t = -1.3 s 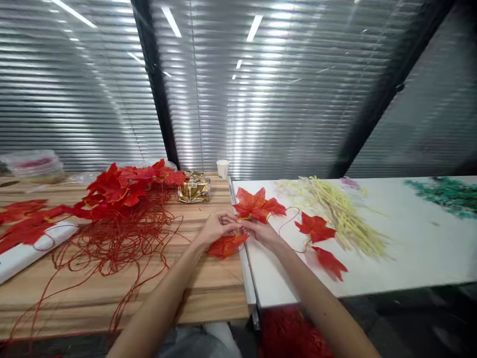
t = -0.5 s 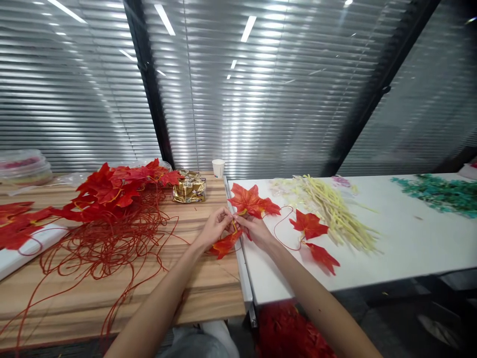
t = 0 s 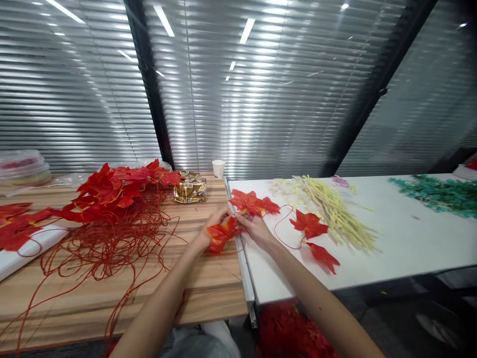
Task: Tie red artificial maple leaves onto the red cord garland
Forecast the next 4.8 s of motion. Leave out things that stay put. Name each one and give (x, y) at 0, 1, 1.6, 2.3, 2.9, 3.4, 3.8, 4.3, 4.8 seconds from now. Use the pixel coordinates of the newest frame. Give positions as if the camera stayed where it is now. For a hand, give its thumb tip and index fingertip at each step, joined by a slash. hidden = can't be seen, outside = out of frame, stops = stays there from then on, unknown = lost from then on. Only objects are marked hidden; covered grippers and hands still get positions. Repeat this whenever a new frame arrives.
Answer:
red maple leaf sprig: (233, 219) (241, 214) (242, 215) (241, 215) (241, 216) (241, 216) (244, 217) (239, 217) (239, 216)

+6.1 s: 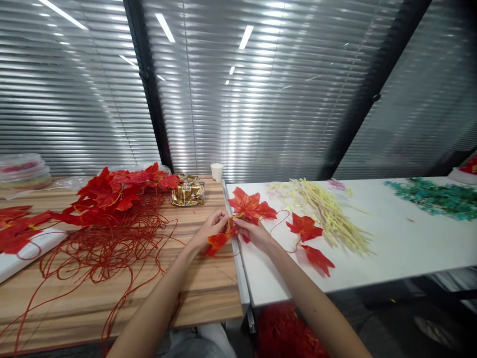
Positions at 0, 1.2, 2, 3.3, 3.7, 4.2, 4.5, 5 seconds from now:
right hand: (236, 220)/(232, 220) (234, 220)/(231, 221) (236, 218)/(234, 219) (235, 221)/(239, 226) (235, 223)/(235, 223) (234, 225)/(232, 222) (234, 224)/(235, 223) (235, 225)/(241, 227)

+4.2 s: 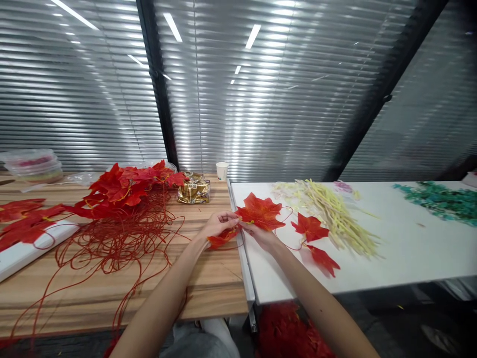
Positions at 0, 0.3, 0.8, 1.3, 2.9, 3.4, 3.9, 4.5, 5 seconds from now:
red cord garland with maple leaves: (293, 226) (293, 226) (293, 226) (293, 225) (299, 221) (300, 224) (276, 240) (425, 307) outside
red maple leaf sprig: (246, 219) (244, 218) (244, 219) (245, 219) hidden (271, 203) (270, 222) (333, 335) (386, 353)
left hand: (240, 221)/(238, 220) (237, 217)/(237, 216) (239, 217)/(239, 217) (240, 221)/(237, 221) (227, 225)/(224, 231) (206, 236)/(198, 249) (157, 203)/(162, 200) (188, 226)/(192, 223) (248, 279)/(240, 280)
right hand: (241, 223)/(239, 219) (241, 221)/(241, 220) (242, 223)/(248, 225) (245, 224)/(243, 220) unknown

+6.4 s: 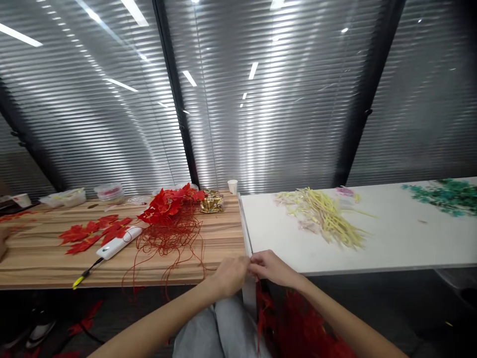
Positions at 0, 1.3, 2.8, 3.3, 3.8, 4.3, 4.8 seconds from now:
red cord garland with maple leaves: (259, 288) (230, 223) (240, 241) (239, 249) stops
red maple leaf sprig: (265, 313) hidden (230, 256) stops
red maple leaf sprig: hidden (171, 205) (228, 221) (227, 225) stops
left hand: (242, 274)/(248, 268) (179, 197)/(177, 201) (229, 213)/(229, 213) (234, 218)/(233, 216) stops
right hand: (251, 268)/(253, 277) (224, 213)/(226, 221) (234, 210)/(234, 212) (233, 213)/(232, 213) stops

